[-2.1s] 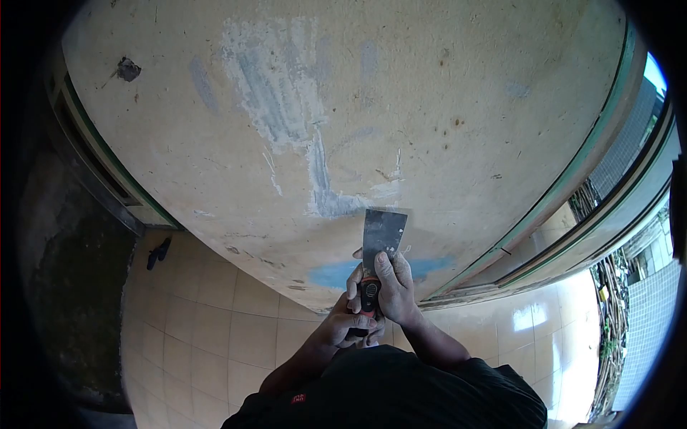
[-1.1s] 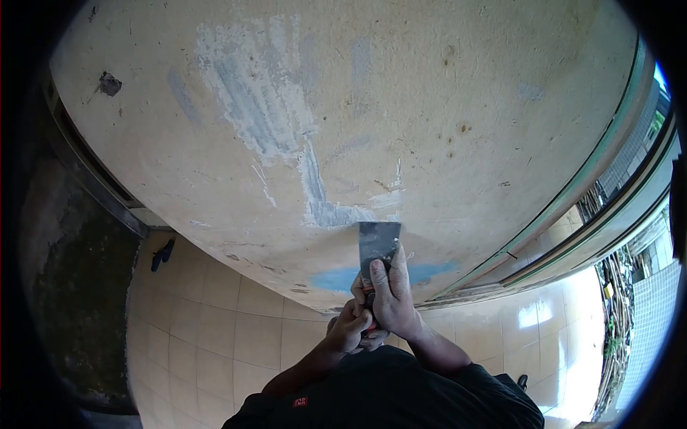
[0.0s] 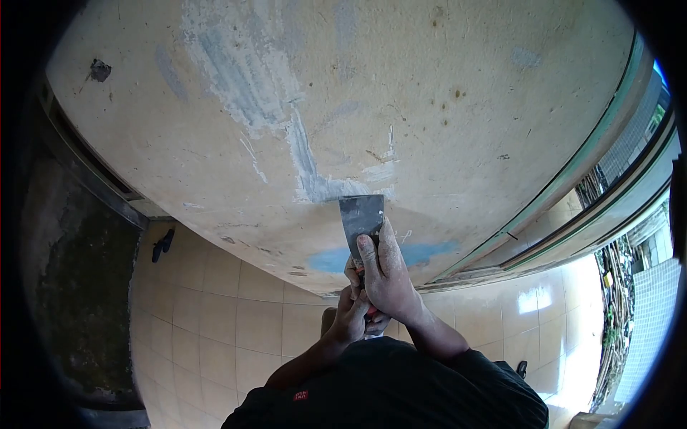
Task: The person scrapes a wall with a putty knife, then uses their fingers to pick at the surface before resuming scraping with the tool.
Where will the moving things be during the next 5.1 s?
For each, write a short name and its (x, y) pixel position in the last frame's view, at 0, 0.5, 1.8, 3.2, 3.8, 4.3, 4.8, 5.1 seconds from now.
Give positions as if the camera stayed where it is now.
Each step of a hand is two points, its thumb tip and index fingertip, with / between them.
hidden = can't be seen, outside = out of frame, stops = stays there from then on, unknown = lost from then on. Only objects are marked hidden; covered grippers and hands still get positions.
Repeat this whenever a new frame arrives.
metal putty knife with red and black handle: (365, 252) (359, 248) (406, 286) (387, 250) (359, 255) (352, 256) (357, 252) (364, 249)
left hand: (360, 287)/(378, 297) (360, 286)/(381, 291) (348, 294)/(364, 297) (404, 303)/(400, 285) (362, 314)/(358, 267) (326, 305)/(346, 294) (333, 294)/(354, 303) (342, 293)/(364, 304)
right hand: (361, 240)/(363, 214) (358, 239)/(360, 227) (414, 260)/(406, 262) (385, 234)/(383, 230) (360, 242)/(348, 226) (354, 232)/(346, 231) (356, 230)/(347, 223) (361, 230)/(355, 228)

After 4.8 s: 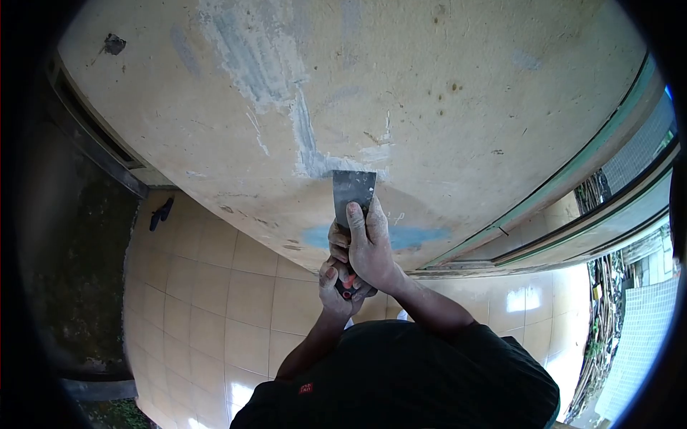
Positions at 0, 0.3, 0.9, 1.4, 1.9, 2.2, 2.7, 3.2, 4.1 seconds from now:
metal putty knife with red and black handle: (349, 228) (356, 226) (363, 228) (364, 228) (367, 232) (367, 233) (364, 224) (362, 228) (352, 229)
left hand: (324, 267)/(343, 278) (331, 267)/(351, 280) (340, 268)/(357, 280) (344, 267)/(359, 274) (345, 267)/(361, 276) (345, 268)/(360, 276) (343, 266)/(357, 273) (342, 267)/(357, 277) (327, 270)/(352, 272)
right hand: (350, 207)/(342, 200) (354, 207)/(349, 204) (362, 205)/(358, 205) (363, 203)/(362, 207) (366, 206)/(362, 207) (365, 204)/(362, 209) (362, 200)/(359, 204) (360, 199)/(357, 206) (339, 214)/(342, 205)

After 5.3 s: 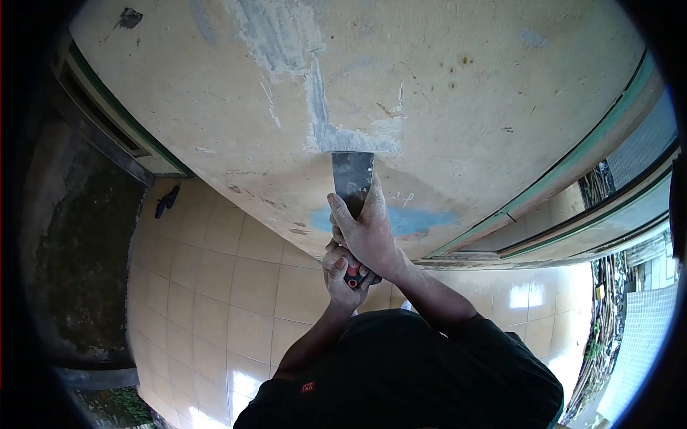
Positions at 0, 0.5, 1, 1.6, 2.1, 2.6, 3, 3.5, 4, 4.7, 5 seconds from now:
metal putty knife with red and black handle: (352, 212) (359, 212) (341, 213) (349, 211) (372, 211) (375, 218) (366, 208) (357, 204) stops
left hand: (335, 259)/(351, 264) (340, 250)/(353, 254) (329, 255)/(341, 254) (340, 253)/(351, 249) (360, 257)/(367, 257) (362, 261)/(370, 255) (349, 260)/(361, 259) (338, 250)/(353, 261) (338, 246)/(348, 228) (343, 251)/(354, 233) (340, 251)/(353, 233)
right hand: (333, 202)/(349, 183) (340, 198)/(357, 182) (321, 202)/(337, 185) (330, 201)/(344, 184) (354, 202)/(366, 186) (358, 205)/(369, 196) (355, 201)/(364, 180) (352, 189)/(351, 173) (336, 194)/(358, 174) (340, 195)/(353, 180) (338, 196)/(354, 180)

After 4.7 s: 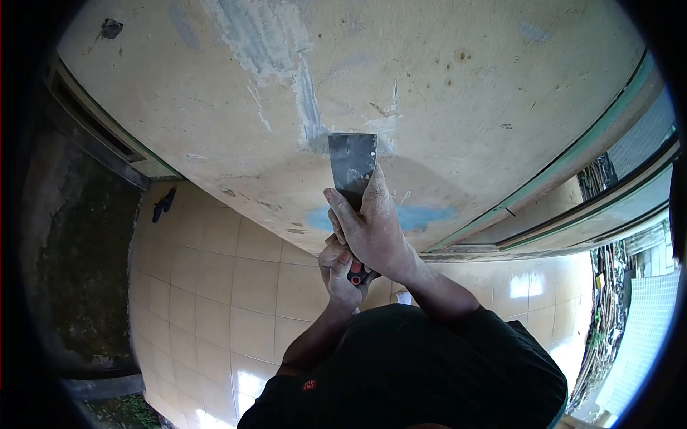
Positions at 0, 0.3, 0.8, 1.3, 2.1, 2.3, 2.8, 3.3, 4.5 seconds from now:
left hand: (340, 254)/(351, 235) (338, 254)/(350, 234) (339, 256)/(348, 244) (332, 253)/(343, 233) (332, 251)/(343, 235) (327, 254)/(341, 234) (329, 252)/(344, 237) (335, 256)/(350, 249) (338, 254)/(353, 250)
right hand: (335, 198)/(348, 182) (333, 198)/(349, 181) (333, 199)/(345, 182) (327, 196)/(343, 182) stops

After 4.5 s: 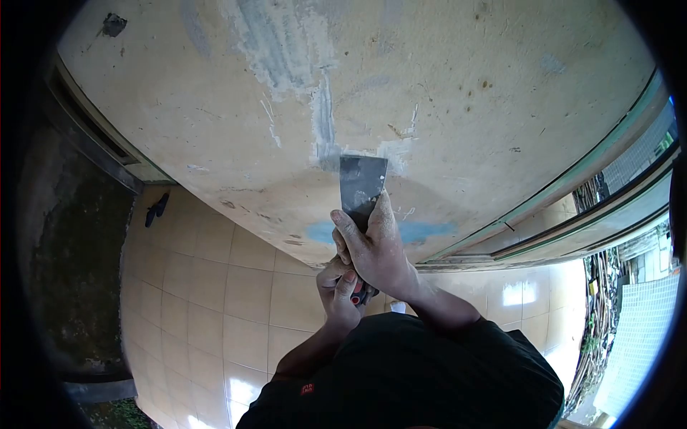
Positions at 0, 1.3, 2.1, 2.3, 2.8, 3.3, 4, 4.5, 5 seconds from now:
metal putty knife with red and black handle: (360, 222) (364, 221) (367, 221) (367, 210) (365, 223) (368, 226) (369, 213) (373, 222) (374, 224)
left hand: (347, 273)/(360, 268) (351, 270)/(362, 268) (353, 270)/(365, 263) (347, 269)/(363, 260) (352, 270)/(363, 266) (353, 272)/(365, 265) (351, 270)/(366, 264) (359, 275)/(371, 266) (363, 274)/(375, 270)
right hand: (334, 212)/(350, 201) (342, 216)/(357, 206) (347, 212)/(365, 206) (345, 206)/(360, 190) (343, 217)/(357, 200) (349, 214)/(364, 202) (348, 208)/(361, 187) (350, 216)/(364, 202) (355, 216)/(368, 200)

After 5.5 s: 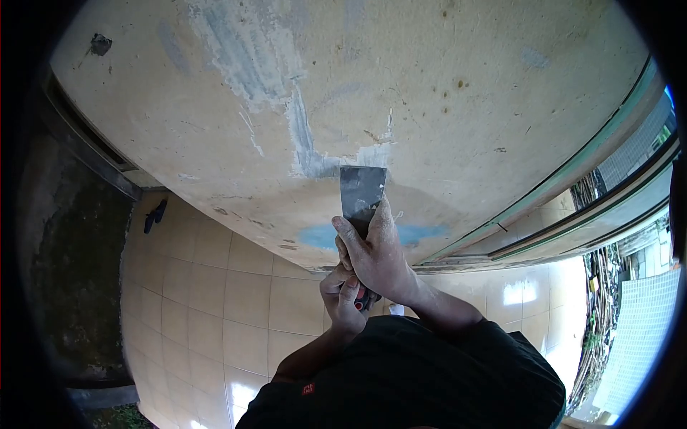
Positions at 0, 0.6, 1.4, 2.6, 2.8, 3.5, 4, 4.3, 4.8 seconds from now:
metal putty knife with red and black handle: (361, 231) (364, 225) (361, 222) (343, 217) (337, 240) (384, 268) (359, 249) (371, 231) (379, 220)
left hand: (350, 278)/(363, 277) (352, 274)/(364, 271) (348, 274)/(362, 272) (345, 273)/(357, 264) (336, 281)/(346, 277) (328, 285)/(338, 280) (362, 243)/(370, 242) (377, 223)/(379, 213) (396, 208)/(396, 205)
right hand: (340, 223)/(353, 205) (343, 219)/(356, 199) (340, 216)/(354, 197) (320, 215)/(335, 189) (320, 250)/(332, 220) (383, 288)/(378, 276) (373, 291)/(368, 246) (378, 270)/(382, 230) (379, 262)/(396, 210)

